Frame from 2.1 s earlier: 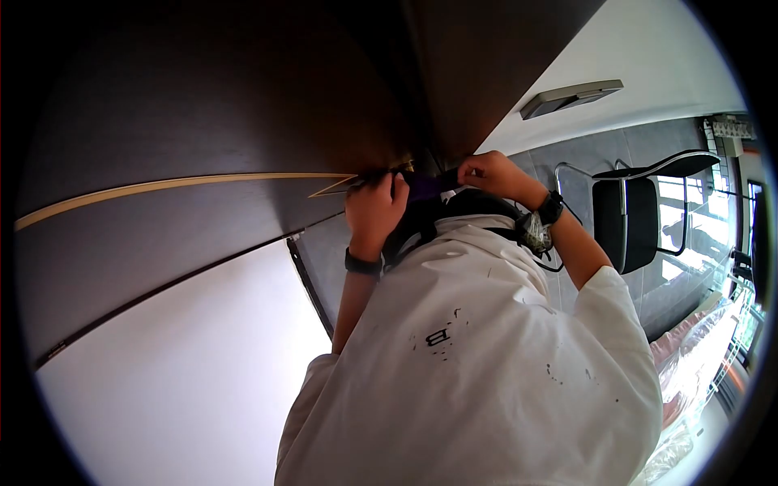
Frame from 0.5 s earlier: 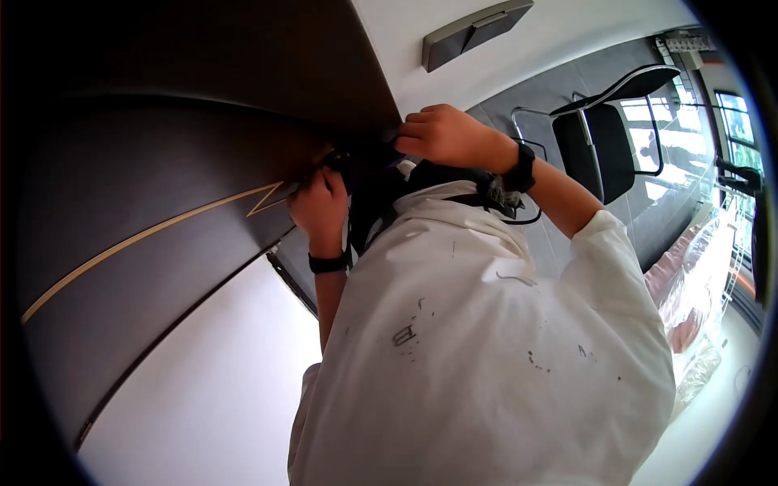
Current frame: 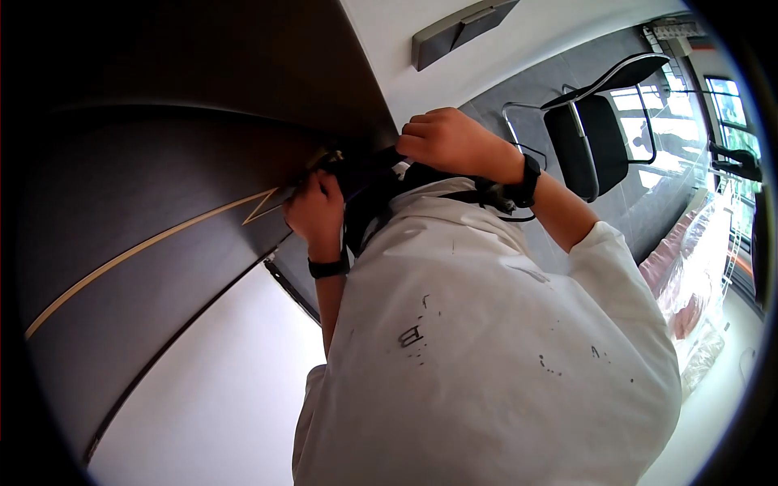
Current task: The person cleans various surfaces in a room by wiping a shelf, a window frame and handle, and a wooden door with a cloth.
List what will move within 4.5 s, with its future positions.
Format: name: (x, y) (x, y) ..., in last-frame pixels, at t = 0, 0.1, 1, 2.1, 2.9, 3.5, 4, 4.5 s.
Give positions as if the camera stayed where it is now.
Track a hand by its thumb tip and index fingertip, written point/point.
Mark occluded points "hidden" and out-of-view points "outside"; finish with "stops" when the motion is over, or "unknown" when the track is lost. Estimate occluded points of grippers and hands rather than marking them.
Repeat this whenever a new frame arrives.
purple cleaning cloth: (363, 169) (365, 170) (363, 178) (375, 185) (339, 191) (369, 168) (308, 222) (208, 305)
left hand: (321, 173)/(318, 178) (322, 173)/(320, 181) (321, 171)/(320, 180) (321, 172)/(317, 178) (314, 189)/(314, 193) (334, 171)/(330, 183) (312, 215)/(306, 212) (213, 326)/(209, 310)
right hand: (416, 153)/(415, 148) (414, 154)/(416, 147) (404, 165)/(408, 161) (430, 181)/(428, 175) (363, 180)/(355, 174) (411, 166)/(406, 162) (335, 257)/(321, 257) (206, 296)/(200, 310)

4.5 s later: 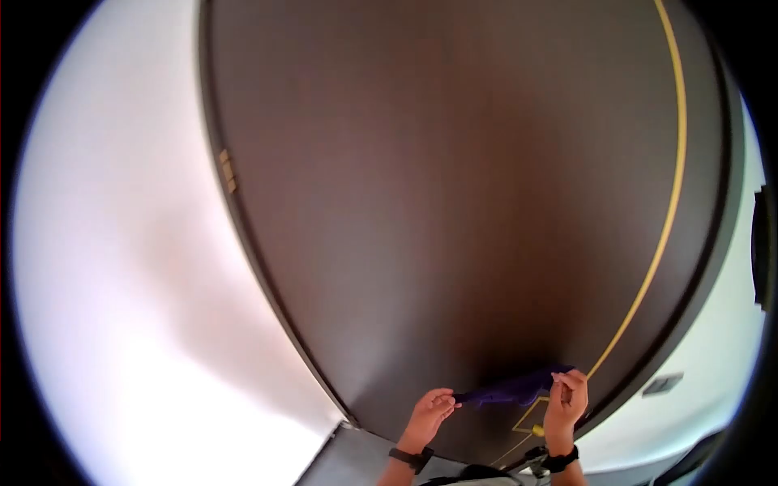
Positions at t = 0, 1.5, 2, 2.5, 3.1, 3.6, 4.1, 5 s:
purple cleaning cloth: (513, 389) (381, 357) (367, 360) (393, 335) (421, 333) (483, 347) (642, 318) (708, 316)
left hand: (450, 399)/(453, 391) (346, 399)/(345, 388) (360, 394)/(341, 376) (396, 370)/(397, 354) (401, 387)/(389, 366) (442, 401)/(436, 387) (626, 343)/(612, 319) (701, 329)/(697, 322)
right hand: (554, 383)/(555, 381) (411, 328)/(403, 328) (395, 336)/(383, 334) (403, 342)/(394, 341) (412, 350)/(407, 339) (518, 336)/(515, 336) (662, 317)/(667, 308) (717, 312)/(723, 300)

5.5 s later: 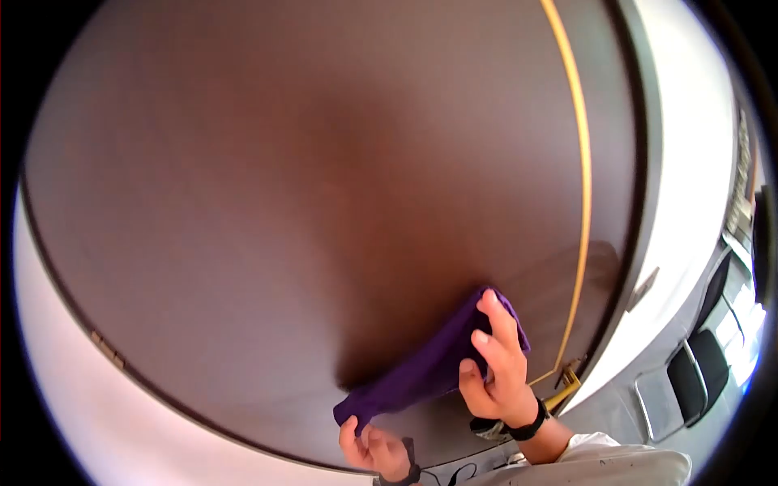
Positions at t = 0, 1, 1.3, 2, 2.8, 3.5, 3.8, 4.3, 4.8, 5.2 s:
purple cleaning cloth: (432, 368) (237, 420) (221, 423) (260, 410) (252, 362) (315, 300) (401, 287) (427, 305) (303, 325) (247, 353)
left hand: (361, 433)/(371, 426) (247, 426)/(220, 416) (234, 430)/(212, 420) (252, 410)/(222, 394) (262, 365)/(212, 332) (345, 336)/(283, 255) (462, 338)/(427, 261) (391, 405)/(390, 348) (314, 417)/(310, 372) (268, 427)/(268, 393)
right hand: (475, 359)/(469, 330) (248, 424)/(234, 420) (229, 432)/(222, 436) (306, 427)/(295, 430) (317, 408)/(292, 401) (366, 373)/(365, 344) (426, 354)/(457, 324) (449, 314)/(454, 255) (317, 338)/(291, 277) (250, 371)/(224, 331)

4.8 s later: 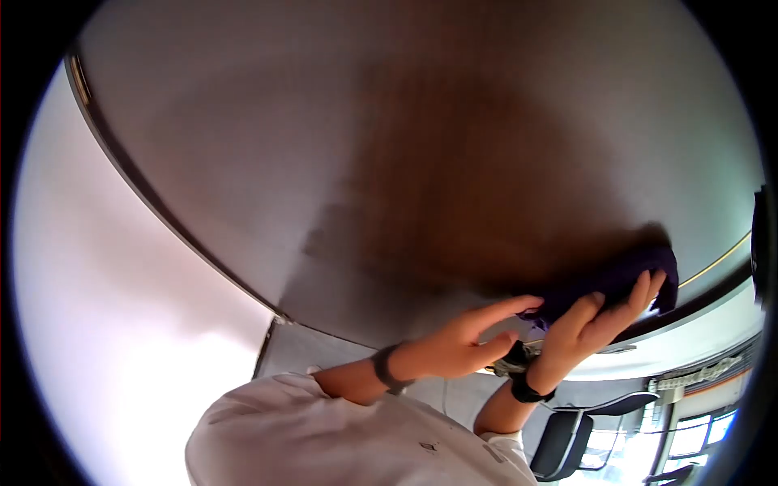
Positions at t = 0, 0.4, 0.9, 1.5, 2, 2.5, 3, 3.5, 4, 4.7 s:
purple cleaning cloth: (602, 282) (554, 275) (465, 248) (249, 157) (181, 152) (181, 198) (215, 241) (231, 242) (365, 272) (544, 323)
left hand: (511, 340)/(536, 298) (447, 333)/(477, 296) (365, 319)/(378, 294) (233, 277)/(236, 255) (201, 258)/(198, 233) (197, 251)/(188, 232) (202, 241)/(186, 222) (227, 233)/(185, 204) (390, 286)/(335, 241) (540, 342)/(565, 314)
right hand: (603, 299)/(646, 267) (526, 286)/(592, 262) (396, 259)/(427, 225) (205, 204)/(197, 158) (151, 199)/(140, 165) (164, 234)/(154, 203) (239, 283)/(228, 252) (282, 298)/(268, 275) (405, 333)/(408, 314) (525, 351)/(546, 341)

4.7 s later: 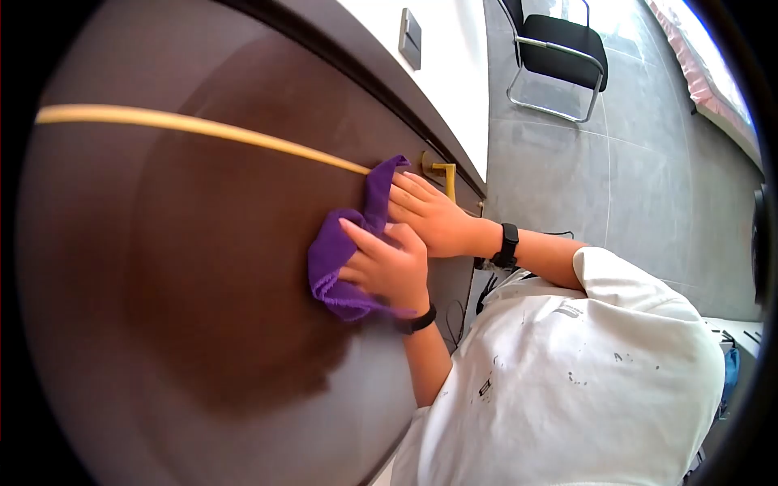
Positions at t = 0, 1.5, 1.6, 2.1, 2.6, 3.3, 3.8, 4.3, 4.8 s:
purple cleaning cloth: (359, 231) (277, 207) (239, 229) (196, 429) outside outside outside outside outside
left hand: (384, 227)/(338, 221) (365, 304)/(290, 292) (343, 323)/(260, 319) (311, 458)/(253, 465) outside outside (377, 469)/(359, 482) (378, 483)/outside outside
right hand: (401, 234)/(385, 212) (289, 148)/(260, 85) (249, 159)/(213, 90) (171, 384)/(106, 372) outside outside outside outside outside

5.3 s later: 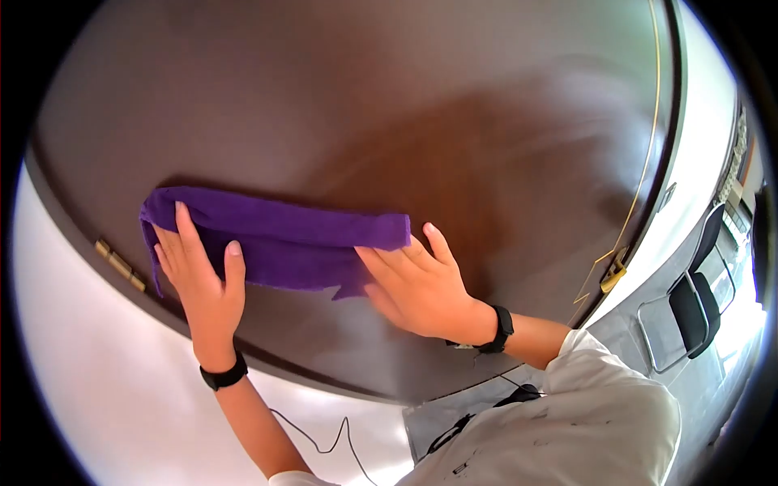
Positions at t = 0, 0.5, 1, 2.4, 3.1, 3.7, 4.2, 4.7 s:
purple cleaning cloth: (282, 239) (486, 143) (602, 129) (607, 139) (639, 158) (593, 235) (628, 135) (644, 99)
left hand: (229, 242)/(179, 202) (428, 146)/(403, 65) (578, 137)/(578, 76) (581, 210)/(581, 166) (602, 246)/(608, 210) (553, 335)/(528, 326) (614, 132)/(620, 80) (641, 104)/(646, 69)
right hand: (374, 286)/(361, 247) (539, 214)/(549, 172) (626, 179)/(634, 150) (646, 127)/(638, 89) (659, 128)/(662, 93) (634, 215)/(637, 179) (630, 170)/(634, 133) (645, 120)/(649, 98)

